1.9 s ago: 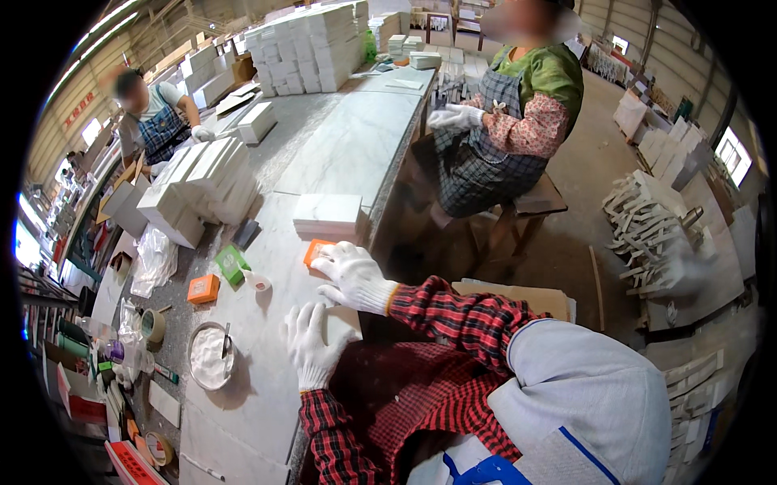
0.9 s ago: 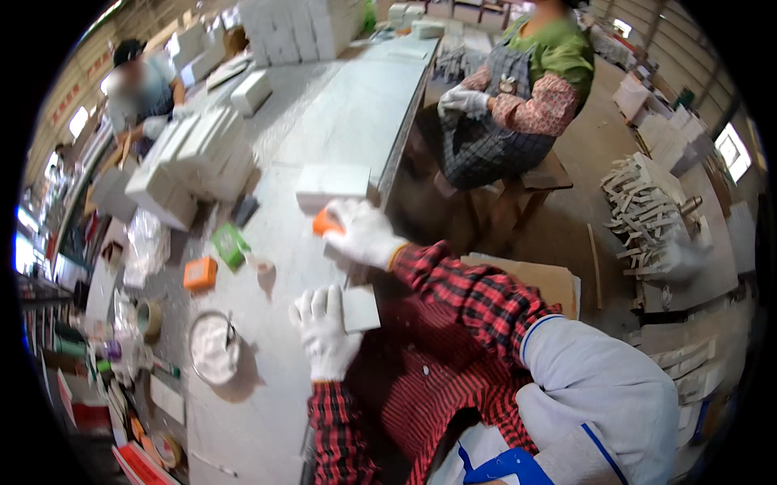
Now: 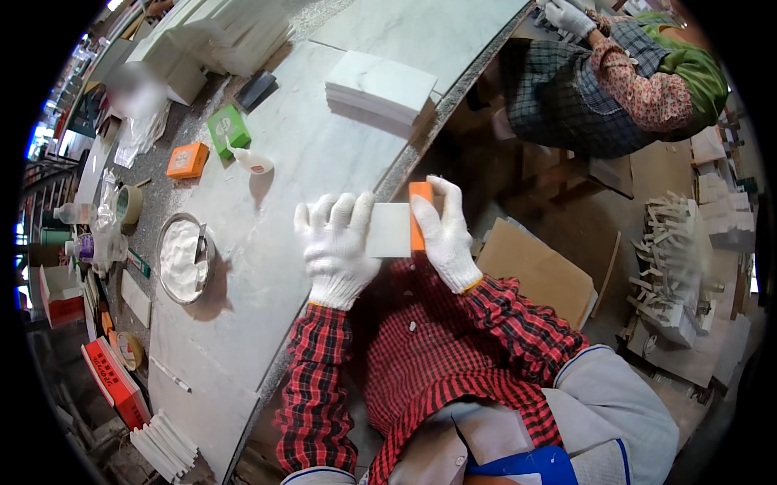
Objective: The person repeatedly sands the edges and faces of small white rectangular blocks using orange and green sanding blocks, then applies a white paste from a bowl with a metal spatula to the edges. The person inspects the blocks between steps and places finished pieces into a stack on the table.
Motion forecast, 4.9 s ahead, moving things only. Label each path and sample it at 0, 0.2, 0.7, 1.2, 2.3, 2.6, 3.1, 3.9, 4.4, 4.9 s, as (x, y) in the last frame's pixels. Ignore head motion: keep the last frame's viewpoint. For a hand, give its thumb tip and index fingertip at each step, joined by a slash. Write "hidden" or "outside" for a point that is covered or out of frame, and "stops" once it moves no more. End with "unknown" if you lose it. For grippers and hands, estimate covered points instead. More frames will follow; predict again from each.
white rectangular marble tile: (381, 229) (384, 232) (384, 268) (383, 273) (381, 268) (378, 270) (380, 270) (376, 243) (356, 281) (344, 322)
orange sanding block: (420, 215) (423, 252) (443, 228) (417, 244) (431, 253) (409, 258) (404, 258) (389, 162) (343, 147) (343, 147)
left hand: (371, 232)/(369, 197) (370, 233)/(369, 198) (368, 254)/(386, 230) (369, 252)/(382, 217) (363, 258)/(378, 216) (364, 255)/(379, 219) (367, 252)/(380, 217) (370, 248)/(347, 207) (365, 298)/(307, 263) (334, 357)/(349, 328)
right hand: (420, 208)/(433, 189) (416, 234)/(433, 206) (442, 211)/(423, 197) (412, 254)/(409, 217) (429, 232)/(420, 222) (404, 248)/(396, 236) (408, 241)/(396, 232) (383, 180)/(387, 144) (363, 274)/(348, 243) (353, 289)/(328, 255)

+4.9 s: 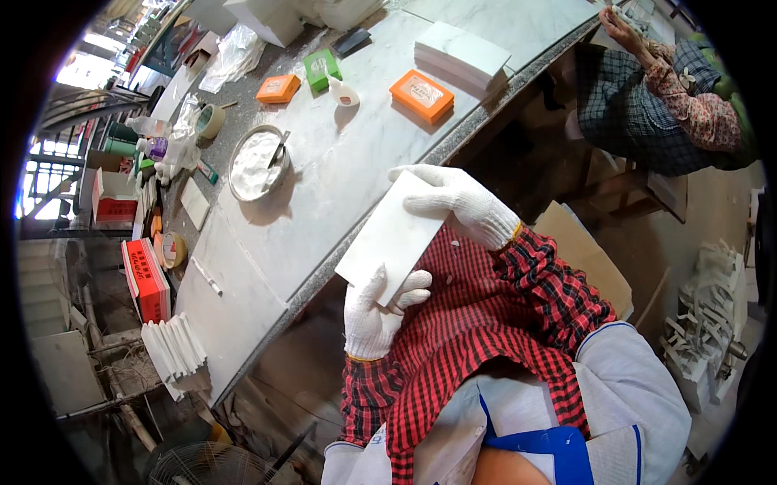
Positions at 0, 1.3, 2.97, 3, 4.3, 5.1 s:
white rectangular marble tile: (391, 236) (416, 253) (334, 215) (334, 214) (333, 221) (329, 211)
left hand: (373, 268)/(393, 251) (421, 283)/(401, 243) (289, 210)/(273, 199) stops
right hand: (407, 198)/(391, 176) (426, 224)/(402, 185) (389, 165)/(383, 148) (382, 155)/(378, 141) (275, 175)/(267, 170) (354, 213)/(358, 202)

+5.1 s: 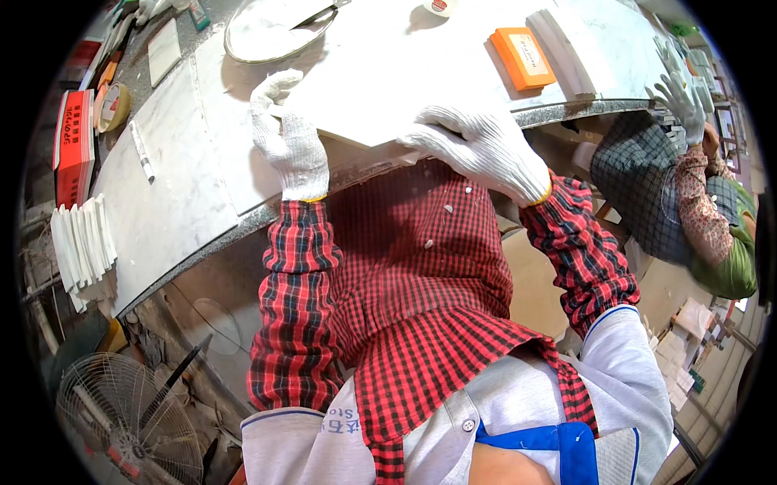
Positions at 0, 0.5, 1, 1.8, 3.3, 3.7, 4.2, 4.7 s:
white rectangular marble tile: (350, 116) (347, 116) (355, 123) (390, 204) (323, 200) (307, 182) (310, 168) (302, 153)
flat metal blade spatula: hidden (390, 148) (487, 135) (446, 97) (371, 68) (341, 34) (317, 42) (331, 53)
left hand: (295, 96)/(285, 77) (291, 95)/(289, 75) (294, 87)/(289, 73) (350, 213)/(337, 177) (310, 195)/(303, 138) (292, 170)/(288, 118) (289, 153)/(288, 110) (285, 139)/(283, 96)
right hand: (403, 139)/(406, 126) (404, 138)/(407, 121) (497, 148)/(487, 138) (443, 148)/(425, 111) (382, 71)/(388, 75) (367, 32)/(360, 27) (333, 27)/(324, 28) (356, 37)/(344, 40)

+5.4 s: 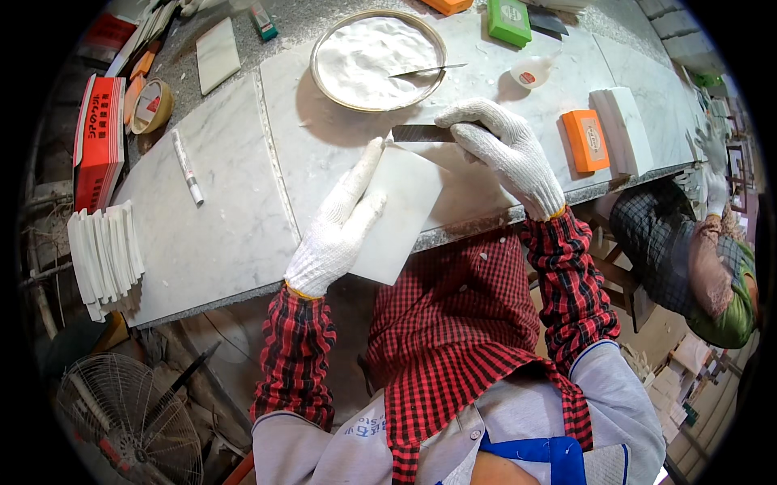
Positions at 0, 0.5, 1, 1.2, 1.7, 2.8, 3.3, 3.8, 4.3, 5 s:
flat metal blade spatula: (422, 133) (425, 136) (436, 92) (431, 133) (435, 151) (416, 96) stops
small white glue bottle: (531, 72) (531, 72) (531, 72) (531, 72) (531, 72) (526, 67) (512, 184) (480, 184) stops
right hand: (456, 132)/(441, 120) (461, 136)/(443, 120) (475, 99)/(458, 86) (472, 131)/(455, 122) (469, 144)/(453, 134) (525, 77)/(543, 67) (520, 187)/(508, 171) (494, 197)/(481, 180) (486, 171)/(471, 176) (493, 186)/(478, 171)

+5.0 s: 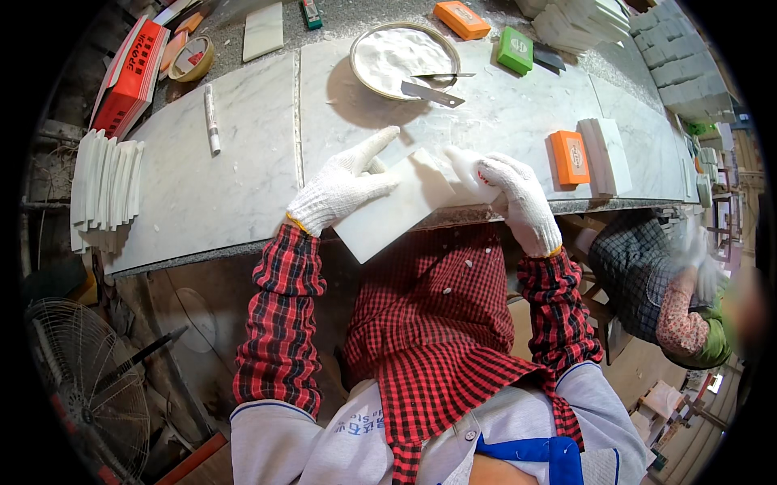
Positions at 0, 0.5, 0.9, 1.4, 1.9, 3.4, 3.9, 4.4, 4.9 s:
white rectangular marble tile: (392, 206) (391, 206) (391, 207) (392, 203) (390, 184) (333, 103) (342, 100) (369, 148) (444, 219)
flat metal blade spatula: (432, 95) (432, 95) (432, 95) (432, 95) (443, 88) (444, 78) (451, 61) (461, 106) (485, 186)
small white glue bottle: (474, 173) (517, 116) (512, 93) stops
left hand: (394, 184)/(391, 135) (394, 184)/(391, 139) (393, 184)/(389, 136) (391, 179)/(387, 133) (384, 157)/(377, 112) (329, 88)/(362, 85) (333, 86)/(371, 80) (359, 128)/(393, 126) (448, 200)/(480, 193)
right hand: (486, 175)/(473, 164) (516, 118)/(512, 109) (507, 100)/(519, 89) (469, 113)/(474, 94) (473, 93)/(461, 88) (472, 88)/(461, 80) (477, 80)/(473, 64) (476, 135)/(480, 113) (501, 228)/(511, 208)

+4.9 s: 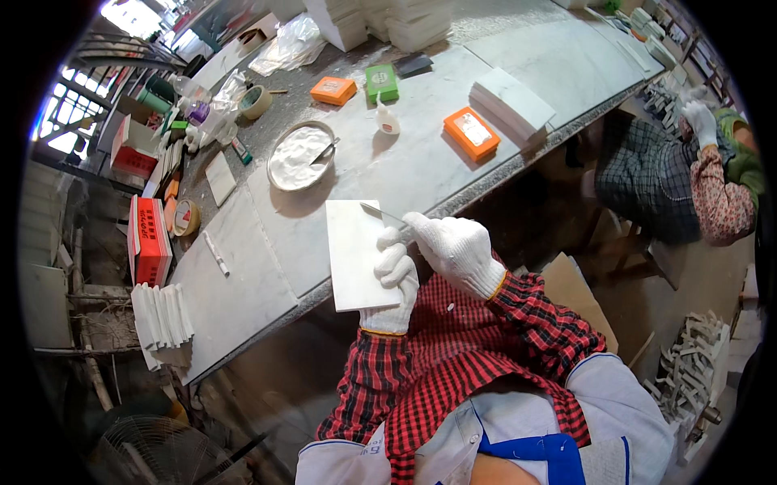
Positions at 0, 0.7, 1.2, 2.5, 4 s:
white rectangular marble tile: (359, 255) (398, 260) (390, 262) (393, 254) (394, 245)
flat metal blade spatula: (382, 213) (433, 212) (412, 198) (458, 215) (458, 232)
left hand: (357, 240)/(374, 222) (393, 242)/(418, 236) (389, 245)/(405, 246) (388, 242)/(392, 188) (380, 224)/(389, 203)
right hand: (422, 235)/(413, 217) (458, 222)/(457, 209) (446, 215)/(446, 204) (479, 233)/(473, 233) (488, 230)/(480, 223)

